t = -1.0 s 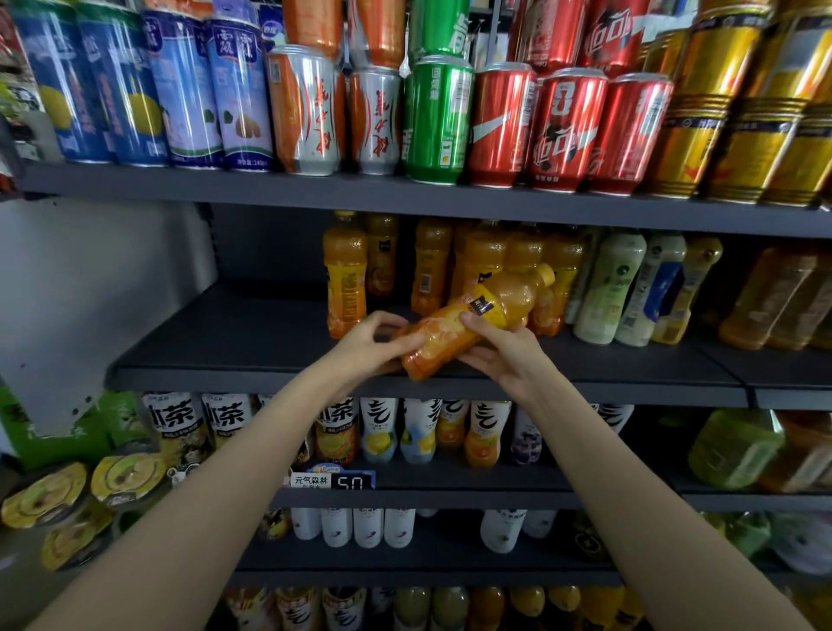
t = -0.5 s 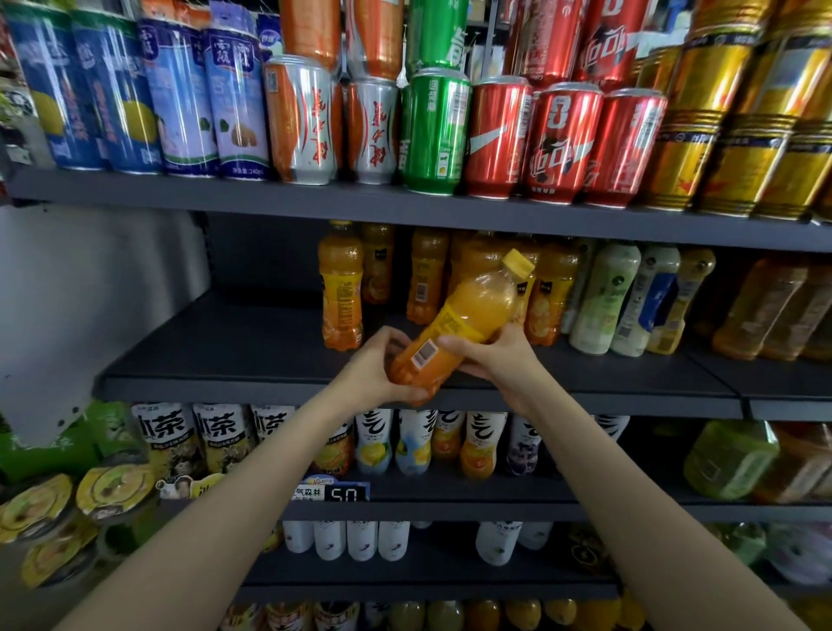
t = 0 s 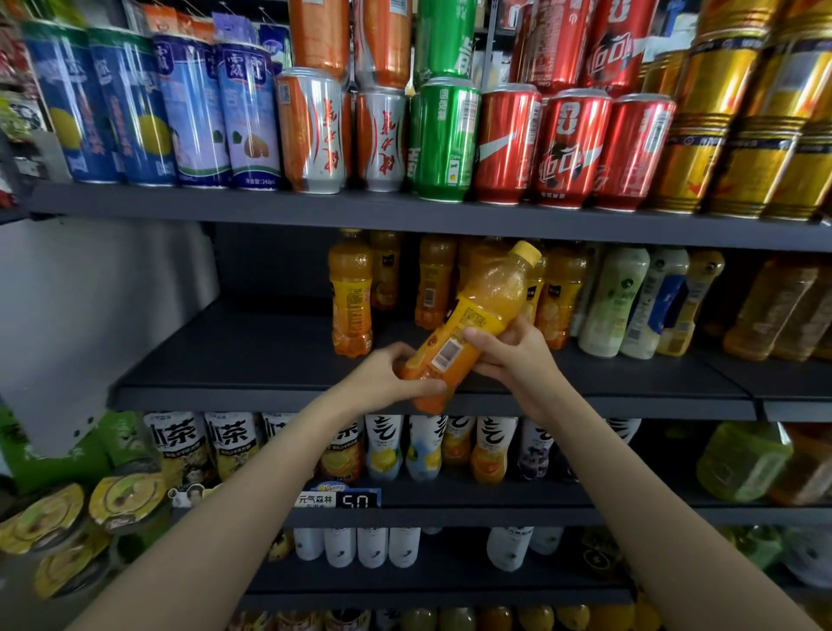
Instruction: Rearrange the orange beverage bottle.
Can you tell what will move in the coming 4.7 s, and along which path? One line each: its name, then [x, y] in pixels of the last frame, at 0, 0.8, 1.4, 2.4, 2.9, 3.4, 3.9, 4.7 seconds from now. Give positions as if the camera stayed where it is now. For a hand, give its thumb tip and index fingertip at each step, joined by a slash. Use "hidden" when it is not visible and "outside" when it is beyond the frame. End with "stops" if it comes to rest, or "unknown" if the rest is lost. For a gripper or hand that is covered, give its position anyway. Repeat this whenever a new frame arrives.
orange juice bottle with yellow cap: [471, 325] [426, 335] [426, 300] [392, 268] stops
orange juice bottle with yellow cap: [351, 294] [351, 294] [348, 292] [302, 288] [301, 287] [289, 289] stops
orange juice bottle with yellow cap: [385, 271] [385, 271] [385, 271] [383, 271] [373, 276] [378, 305] [404, 332] [392, 328]
left hand: [445, 383]/[430, 359] [436, 363]/[419, 302] [366, 345]/[341, 306] [322, 315]/[293, 301] [320, 315]/[292, 299] [348, 329]/[368, 340] [353, 349]/[356, 347] [373, 393]/[366, 354]
right hand: [463, 332]/[476, 308] [463, 307]/[468, 321] [407, 328]/[454, 294] [367, 298]/[397, 278] [357, 316]/[383, 302] [352, 346]/[376, 319] [408, 316]/[423, 320] [400, 325]/[449, 284]

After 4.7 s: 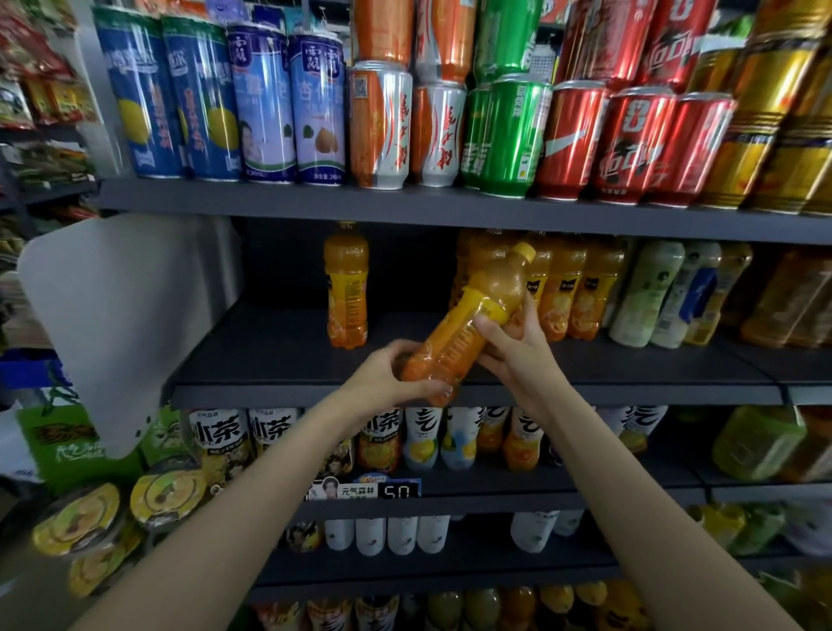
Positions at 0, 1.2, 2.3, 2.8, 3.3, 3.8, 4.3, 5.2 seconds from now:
orange juice bottle with yellow cap: [346, 286] [347, 285] [418, 295] [480, 310] [474, 314] [478, 332] [436, 304] [439, 286]
orange juice bottle with yellow cap: [468, 324] [429, 292] hidden [431, 275] [431, 275] [431, 275] [454, 279] [487, 285]
left hand: [448, 387]/[431, 349] [363, 319]/[328, 295] [419, 350]/[398, 322] [454, 335]/[440, 332] [445, 371]/[429, 328] [447, 389]/[424, 331] [448, 354]/[428, 327] [451, 320]/[420, 303]
right hand: [472, 321]/[511, 280] [422, 334]/[444, 311] [405, 308]/[430, 279] [492, 300]/[496, 300] [456, 330]/[480, 306] [444, 339]/[464, 338] [428, 332]/[451, 289] [485, 322]/[498, 318]

